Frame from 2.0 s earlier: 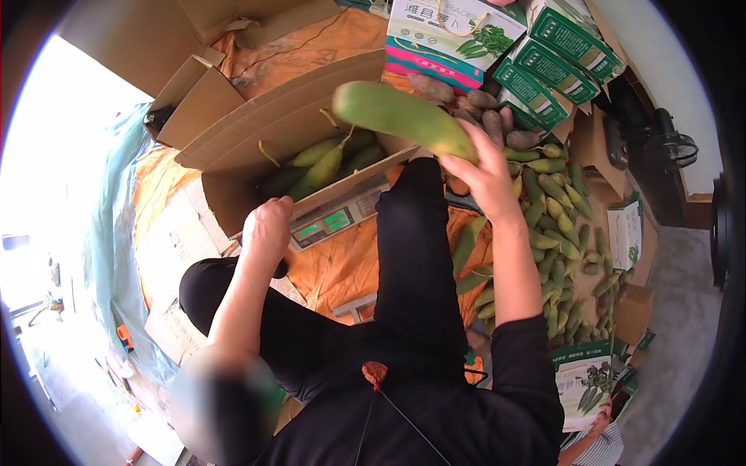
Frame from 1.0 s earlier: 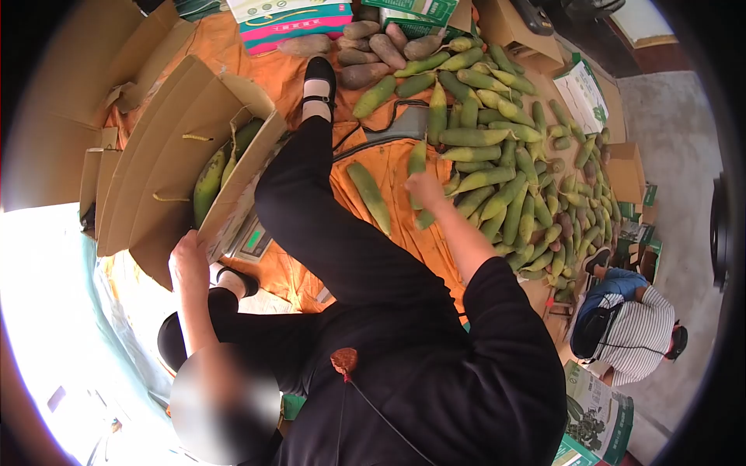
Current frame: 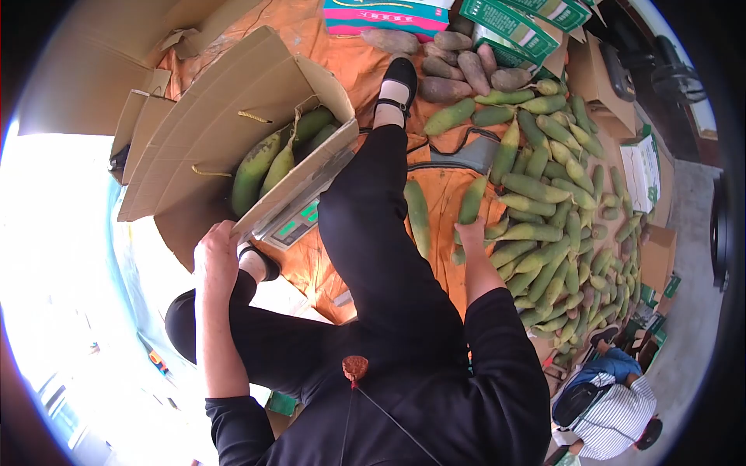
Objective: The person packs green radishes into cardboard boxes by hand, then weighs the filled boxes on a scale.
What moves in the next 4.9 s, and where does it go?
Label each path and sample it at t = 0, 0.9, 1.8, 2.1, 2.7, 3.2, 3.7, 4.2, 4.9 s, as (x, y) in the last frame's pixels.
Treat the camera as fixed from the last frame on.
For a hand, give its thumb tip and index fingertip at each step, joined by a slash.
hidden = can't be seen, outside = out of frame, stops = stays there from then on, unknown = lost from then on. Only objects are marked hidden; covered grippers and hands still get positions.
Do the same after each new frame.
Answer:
green and white cardboard radish box: (239, 151) (234, 167) (232, 172) (234, 171) (233, 168) (228, 172) (226, 177) (218, 192) (224, 191)
green radish: (472, 200) (455, 131) (302, 152) stops
green radish: (417, 216) (417, 216) (417, 216) (417, 216) hidden hidden (461, 144) (211, 141) (251, 199)
left hand: (234, 236)/(234, 230) (233, 237)/(230, 238) (234, 237)/(230, 235) (240, 238)/(235, 224) (247, 237)/(235, 211) (237, 241)/(227, 224) (233, 249)/(225, 241) (229, 246)/(226, 238) (238, 251)/(230, 231)
right hand: (455, 224)/(476, 218) (448, 185)/(454, 150) (351, 108)/(347, 74) (451, 183)/(453, 171) (418, 224)/(429, 218) (422, 227)/(431, 225) (456, 169)/(466, 141) (245, 167)/(212, 124) (408, 165)/(408, 147)

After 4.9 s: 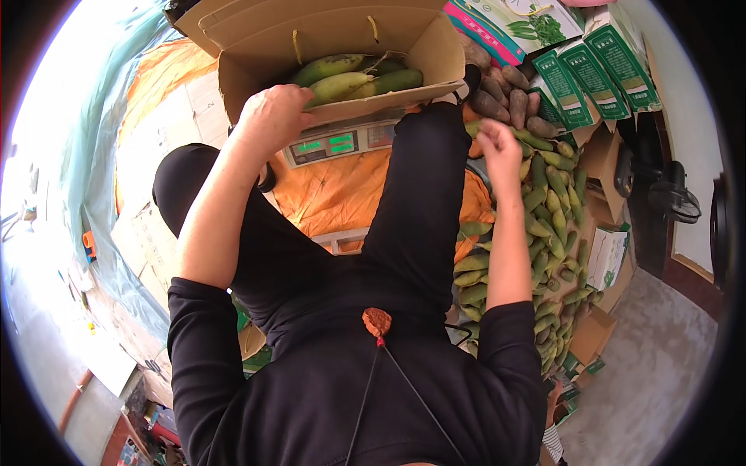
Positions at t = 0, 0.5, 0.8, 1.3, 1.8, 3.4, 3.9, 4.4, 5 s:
green and white cardboard radish box: (336, 61) (339, 62) (340, 61) (345, 63) (345, 48) (128, 236) (215, 295) stops
left hand: (308, 119)/(307, 100) (311, 119)/(311, 98) (314, 115)/(313, 97) (322, 115)/(322, 91) (254, 58)/(251, 49) (129, 299)/(128, 285) (140, 300)/(141, 302) (96, 221)/(95, 215) (404, 84)/(411, 75)
right hand: (478, 134)/(483, 123) (451, 188)/(449, 183) (448, 189)/(446, 185) (439, 196)/(435, 196) (491, 117)/(490, 111) (191, 187)/(197, 181) (180, 244)/(188, 234) (379, 14)/(370, 17) (614, 86)/(611, 85)

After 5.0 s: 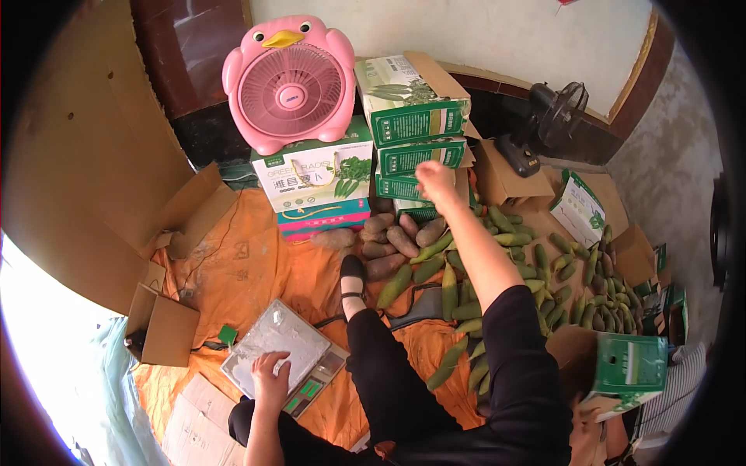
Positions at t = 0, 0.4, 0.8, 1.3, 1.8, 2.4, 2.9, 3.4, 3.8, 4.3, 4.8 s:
green and white cardboard radish box: (414, 97) (411, 99) (420, 105) (431, 145) (414, 212) (201, 280) (232, 339) (240, 347) stops
green and white cardboard radish box: (608, 370) (608, 370) (608, 370) (608, 370) (608, 370) (608, 370) (608, 370) (608, 370) (608, 370) (608, 370) (571, 342)
left hand: (287, 366)/(286, 357) (289, 361)/(287, 354) (291, 364)/(289, 357) (283, 376)/(283, 371) (262, 402)/(263, 396) (236, 415)/(234, 407) (247, 417)/(228, 396) (256, 419)/(248, 395) (265, 404)/(262, 395) stops
right hand: (414, 172)/(414, 170) (459, 104)/(482, 101) (462, 101)/(467, 107) (483, 153)/(474, 153) (480, 246)/(468, 236) (282, 377)/(288, 371) (292, 362)/(294, 360) (386, 353)/(383, 351) (432, 379)/(430, 376) (601, 344)/(590, 336) (598, 331)/(595, 324)

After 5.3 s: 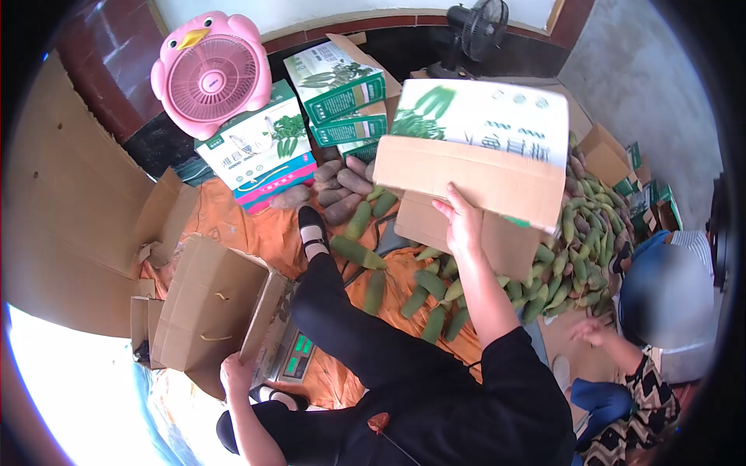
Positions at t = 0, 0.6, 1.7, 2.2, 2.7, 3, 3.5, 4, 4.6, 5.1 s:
green and white cardboard radish box: (476, 169) (410, 86) (315, 48) (315, 57) (315, 66) stops
green radish: (357, 253) (357, 253) (357, 253) (357, 253) (357, 253) (357, 253) (358, 242) (265, 206) (243, 341) hidden
right hand: (457, 182)/(455, 175) (456, 90)/(451, 84) (332, 92)/(328, 69) (388, 185)/(388, 177) (377, 262)/(377, 254) (352, 254)/(350, 236) (354, 254)/(359, 237) (267, 235)/(260, 197) (250, 348)/(238, 336) (236, 293)/(227, 282)

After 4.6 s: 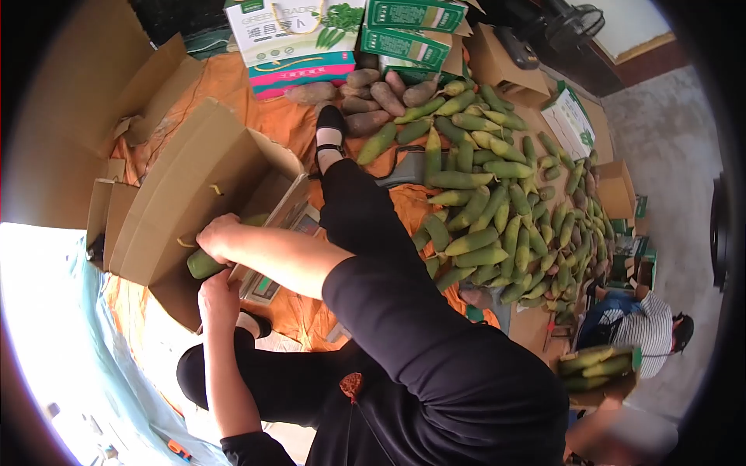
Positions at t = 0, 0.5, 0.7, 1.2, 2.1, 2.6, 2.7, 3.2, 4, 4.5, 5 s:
green and white cardboard radish box: (598, 375) (598, 375) (598, 375) (598, 375) (598, 375) (598, 375) (598, 375) (598, 375) (598, 375) (472, 95) (474, 106)
green radish: (221, 250) hidden hidden hidden hidden (248, 248) stops
green radish: hidden hidden hidden hidden (378, 178) (382, 178) (382, 175) (309, 132) (258, 202) stops
right hand: (229, 262)/(216, 244) (247, 189)/(235, 170) (367, 150)/(367, 138) (410, 227)/(411, 211) (389, 200)/(398, 194) (380, 184)/(381, 186) (385, 186)/(384, 187) (343, 166)/(324, 122) (302, 99)/(296, 94) (438, 78)/(427, 68) (461, 120)/(462, 111)

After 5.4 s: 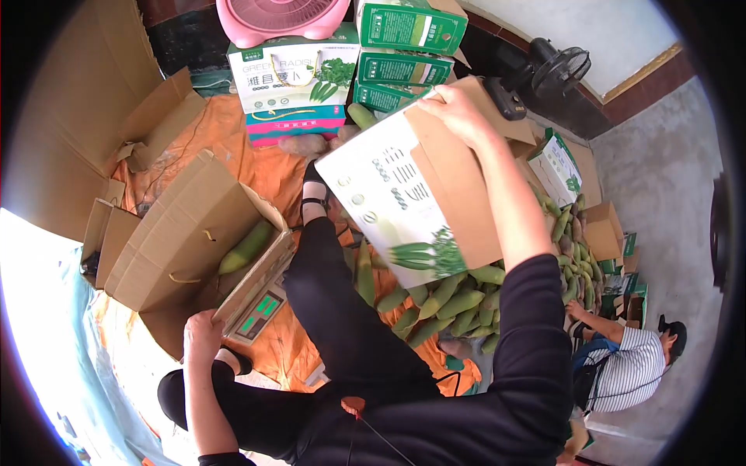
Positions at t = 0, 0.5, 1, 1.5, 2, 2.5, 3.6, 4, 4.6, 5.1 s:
green and white cardboard radish box: (420, 192) (384, 193) (388, 192) (425, 169) (500, 10) outside (182, 153) stops
right hand: (420, 110)/(424, 107) (435, 234)/(442, 228) (430, 232)/(431, 232) (516, 223)/(514, 219) (604, 131)/(599, 123) outside (220, 143)/(222, 143) (343, 196)/(341, 194) (409, 283)/(414, 272) (402, 293)/(404, 273)

